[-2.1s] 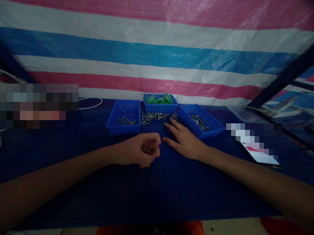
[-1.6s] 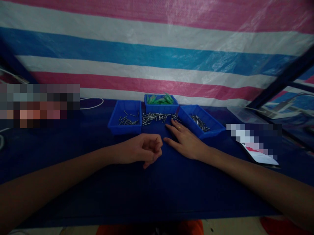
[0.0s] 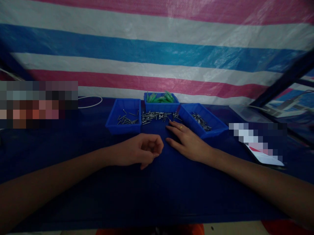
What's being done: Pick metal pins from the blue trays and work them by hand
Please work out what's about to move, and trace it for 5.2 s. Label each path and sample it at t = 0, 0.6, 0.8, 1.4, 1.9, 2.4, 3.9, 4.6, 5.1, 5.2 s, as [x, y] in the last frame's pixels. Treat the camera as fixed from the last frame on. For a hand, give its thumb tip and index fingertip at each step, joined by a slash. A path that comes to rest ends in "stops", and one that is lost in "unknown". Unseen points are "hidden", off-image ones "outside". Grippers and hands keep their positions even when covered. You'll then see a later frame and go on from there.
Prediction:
thin metal pin: [170, 121] [170, 121] [170, 122] [162, 133] [163, 130] [167, 139] [166, 135] [165, 144] stops
left hand: [154, 162]/[158, 155] [156, 160]/[156, 152] [156, 159]/[156, 152] [157, 150]/[155, 148] [157, 162]/[157, 164] [157, 159]/[165, 152] [156, 147]/[163, 141] [159, 148]/[157, 146] [158, 147]/[157, 147] [157, 145]/[156, 146]
right hand: [167, 140]/[166, 127] [167, 140]/[165, 127] [167, 140]/[166, 128] [169, 142]/[163, 135] [170, 142]/[163, 136] [171, 142]/[168, 138] [173, 137]/[172, 139] [172, 145]/[171, 145] stops

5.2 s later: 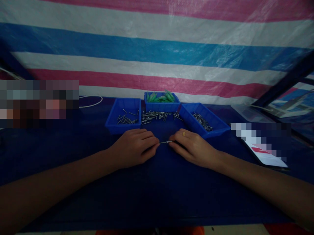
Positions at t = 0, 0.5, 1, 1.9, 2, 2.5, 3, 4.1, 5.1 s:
left hand: [157, 145]/[156, 146] [156, 146]/[155, 146] [156, 145]/[154, 146] [156, 145]/[156, 145] [156, 144]/[156, 145] [155, 144]/[153, 144] [155, 145]/[155, 144] [153, 143]/[159, 139] [151, 143]/[156, 143]

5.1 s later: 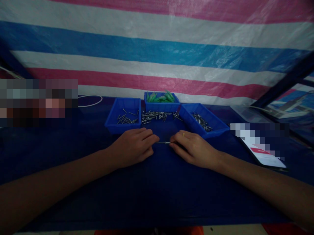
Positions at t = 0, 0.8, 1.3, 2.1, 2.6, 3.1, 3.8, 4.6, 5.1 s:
left hand: [151, 142]/[156, 142] [154, 144]/[153, 145] [154, 145]/[153, 146] [154, 145]/[154, 146] [154, 145]/[153, 146] [155, 146]/[153, 147] stops

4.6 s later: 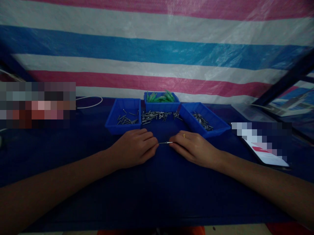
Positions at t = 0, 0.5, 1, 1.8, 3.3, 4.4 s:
thin metal pin: [165, 143] [165, 143] [164, 144] [165, 145] [163, 152] [164, 144]
right hand: [171, 146]/[169, 145] [171, 147]/[169, 147] [170, 148]/[169, 147] [171, 148]/[170, 148] [171, 161]/[167, 154] [172, 146]/[170, 145]

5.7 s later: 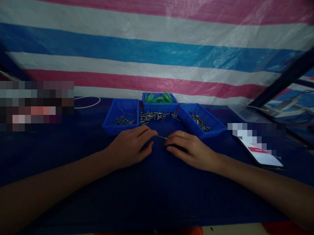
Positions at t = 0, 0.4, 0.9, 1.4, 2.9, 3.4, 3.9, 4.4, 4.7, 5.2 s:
left hand: [151, 142]/[156, 136] [147, 145]/[155, 141] [147, 146]/[151, 147] [150, 149]/[150, 149] [151, 143]/[150, 137] [152, 148]/[151, 147] [158, 160]/[161, 161] [158, 160]/[163, 161] [160, 159]/[162, 160] [158, 159]/[160, 159]
right hand: [169, 149]/[163, 148] [181, 128]/[192, 101] [166, 143]/[163, 128] [163, 139]/[162, 126] [166, 141]/[162, 129] [167, 141]/[162, 130] [167, 152]/[157, 145] [167, 153]/[163, 155] stops

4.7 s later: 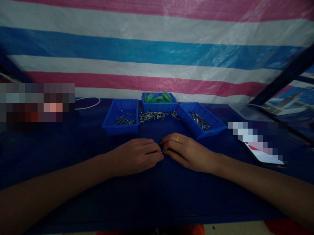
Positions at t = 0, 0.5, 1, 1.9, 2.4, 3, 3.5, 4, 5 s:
thin metal pin: [162, 152] [162, 151] [163, 152] [163, 151] [163, 151] [163, 150] [163, 150] [164, 149] [166, 158]
left hand: [159, 159]/[161, 160] [158, 158]/[159, 159] [158, 160]/[160, 160] [157, 160]/[159, 160] [157, 161]/[159, 160] [157, 160]/[158, 160] [157, 160]/[158, 160] [157, 160]/[158, 159] [166, 166]/[164, 160]
right hand: [167, 152]/[164, 154] [167, 152]/[164, 153] [167, 153]/[164, 153] [169, 151]/[167, 150] [169, 151]/[167, 152] [169, 150]/[167, 151] [169, 149]/[167, 150] [169, 149]/[166, 149] [173, 158]/[172, 158]

